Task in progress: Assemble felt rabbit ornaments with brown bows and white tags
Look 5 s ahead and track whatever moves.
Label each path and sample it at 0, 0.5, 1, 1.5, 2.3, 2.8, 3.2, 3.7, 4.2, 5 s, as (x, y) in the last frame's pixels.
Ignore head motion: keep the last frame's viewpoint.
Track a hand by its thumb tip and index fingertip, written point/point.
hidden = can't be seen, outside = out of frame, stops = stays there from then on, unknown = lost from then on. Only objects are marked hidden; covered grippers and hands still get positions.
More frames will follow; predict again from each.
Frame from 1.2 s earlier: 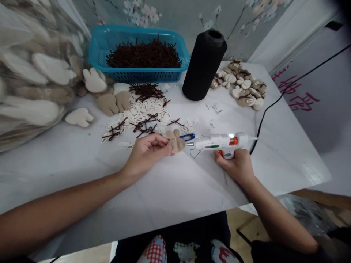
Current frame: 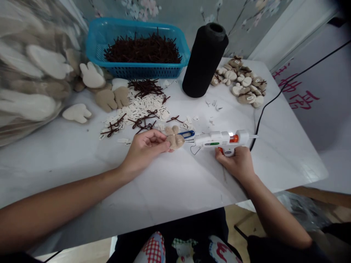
white hot glue gun: (225, 140) (249, 137) (248, 127) stops
tan felt rabbit with tied ears: (174, 138) (171, 137) (185, 171) (173, 180) (162, 136) (162, 136) (163, 136) (162, 135) (163, 136) (164, 137)
small white tag: hidden hidden hidden hidden (171, 139) (168, 143) stops
left hand: (172, 143)/(166, 141) (169, 143)/(163, 141) (179, 179)/(176, 175) (166, 184)/(160, 178) (158, 139)/(157, 136) (159, 140)/(158, 138) (159, 139)/(158, 138) (160, 139)/(154, 138) (160, 141)/(157, 140) (161, 142)/(158, 140)
right hand: (217, 150)/(232, 161) (230, 140)/(243, 155) (242, 137)/(260, 137) (176, 130)/(177, 131) (176, 136)/(174, 141) (172, 140)/(171, 144) (174, 132)/(180, 119) (164, 143)/(185, 108) (164, 146)/(186, 107) (169, 136)/(177, 134)

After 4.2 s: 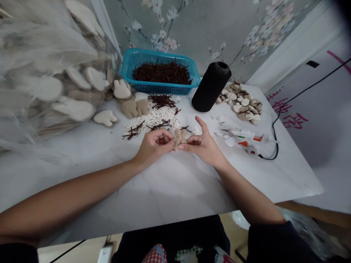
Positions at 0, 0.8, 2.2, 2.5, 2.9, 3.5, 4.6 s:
tan felt rabbit with tied ears: (179, 139) (180, 140) (187, 164) (187, 164) (187, 164) (187, 164) (183, 163)
small white tag: (182, 147) (183, 147) (188, 168) (188, 168) (188, 168) (188, 168) (185, 168)
left hand: (176, 144)/(173, 142) (176, 144)/(174, 142) (176, 144)/(177, 146) (173, 144)/(174, 147) (170, 140)/(170, 146) (175, 154)/(175, 160) (188, 174)/(182, 159)
right hand: (180, 147)/(197, 118) (185, 139)/(191, 138) (189, 145)/(178, 142) (188, 148)/(178, 142) (188, 147)/(179, 144) (191, 132)/(185, 129) (171, 115)/(171, 117)

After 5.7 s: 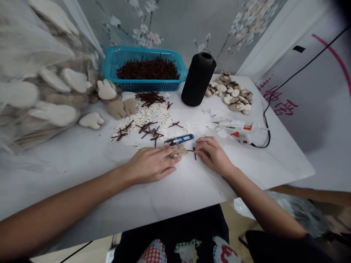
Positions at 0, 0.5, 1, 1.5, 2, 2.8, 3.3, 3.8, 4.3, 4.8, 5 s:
tan felt rabbit with tied ears: (177, 153) (179, 154) (179, 156) (179, 156) (180, 160) (182, 155) (184, 159) (179, 156) (182, 157) stops
small white tag: (175, 156) (179, 156) (180, 158) (181, 159) (182, 160) (183, 160) hidden hidden hidden hidden hidden
brown ribbon bow: (192, 152) (187, 148) (182, 151) (182, 152) (182, 156) (183, 152) hidden hidden hidden hidden hidden
left hand: (176, 166)/(180, 160) (178, 174)/(183, 160) (179, 176)/(184, 161) (179, 176)/(184, 162) (179, 176)/(185, 162) (175, 162)/(179, 161) (179, 162)/(180, 165) (171, 156)/(165, 163) (179, 164)/(174, 160) (177, 163)/(182, 162) (180, 164)/(183, 158)
right hand: (198, 151)/(196, 152) (193, 146)/(191, 147) (188, 150)/(185, 151) (189, 150)/(187, 151) (189, 155)/(186, 148) (193, 160)/(190, 136) (191, 154)/(198, 129) (182, 153)/(179, 152) (190, 139)/(184, 136) (179, 142)/(179, 137) (179, 139)/(180, 134)

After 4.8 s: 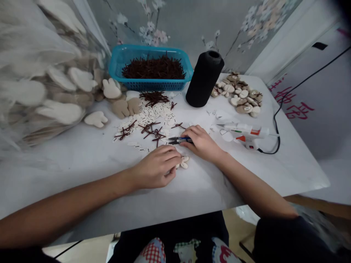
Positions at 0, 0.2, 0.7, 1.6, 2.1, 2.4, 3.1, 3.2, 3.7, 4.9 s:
blue thread snips: (182, 140) (181, 137) (185, 135) (171, 129) (173, 123) (194, 146) (188, 162) (187, 163) (187, 164) (195, 158)
left hand: (178, 166)/(183, 165) (182, 166)/(185, 161) (180, 163)/(181, 166) (177, 159)/(178, 160) (178, 166)/(183, 164) (175, 162)/(179, 162) (174, 160)/(179, 161) (174, 160)/(179, 161) (174, 160)/(177, 161) (176, 155)/(177, 156)
right hand: (181, 143)/(182, 138) (182, 140)/(183, 136) (185, 139)/(184, 134) (174, 132)/(169, 124) (174, 125)/(169, 117) (193, 150)/(186, 138) (192, 166)/(186, 158) (190, 166)/(185, 158) (191, 165)/(185, 161) (194, 158)/(189, 151)

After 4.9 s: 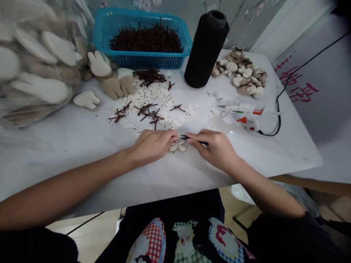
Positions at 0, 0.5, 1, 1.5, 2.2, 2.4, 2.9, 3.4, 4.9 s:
tan felt rabbit with tied ears: (177, 145) (171, 142) (171, 142) (171, 142) (171, 129) (171, 129) (166, 130) (166, 132) hidden
brown ribbon bow: hidden hidden hidden hidden (176, 131) (173, 130) (166, 126) (168, 129) hidden
blue thread snips: (192, 140) (153, 89) (155, 85) stops
flat white and tan felt rabbit: (87, 99) (87, 99) (87, 99) (87, 99) (87, 99) (87, 99) (87, 99) (87, 99) (119, 104)
left hand: (173, 137)/(174, 138) (154, 111)/(154, 119) (213, 75)/(205, 84) (223, 85)/(213, 89) (170, 131)/(172, 131) (167, 126)/(169, 128) (163, 127)/(161, 131) (163, 127)/(162, 129) (122, 107)/(120, 108)
right hand: (191, 139)/(186, 133) (147, 92)/(148, 88) (174, 107)/(172, 98) (179, 112)/(177, 102) (178, 122)/(170, 124) (171, 127)/(168, 128) (170, 136)/(165, 125) (169, 138)/(167, 122) (173, 154)/(165, 133)

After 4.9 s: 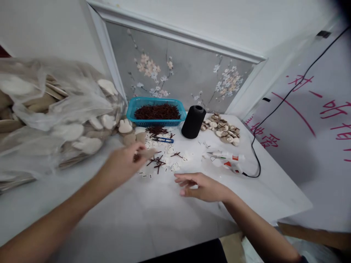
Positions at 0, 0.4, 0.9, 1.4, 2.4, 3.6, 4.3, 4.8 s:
flat white and tan felt rabbit: (144, 154) (177, 184) (183, 187) (181, 186) (177, 185) (170, 183) (186, 188) (181, 201)
left hand: (147, 157)/(145, 157) (181, 199)/(176, 206) (181, 197)/(187, 195) (182, 195)/(185, 189) (172, 176)/(170, 176) (195, 147)/(192, 153) (176, 216)/(184, 211) (180, 186)/(181, 190)
right hand: (181, 194)/(173, 175) (181, 188)/(179, 193) (190, 191)/(185, 187) (189, 193)/(187, 192) (186, 188)/(183, 192) (181, 187)/(179, 188) (198, 191)/(194, 195) (194, 202)/(190, 208)

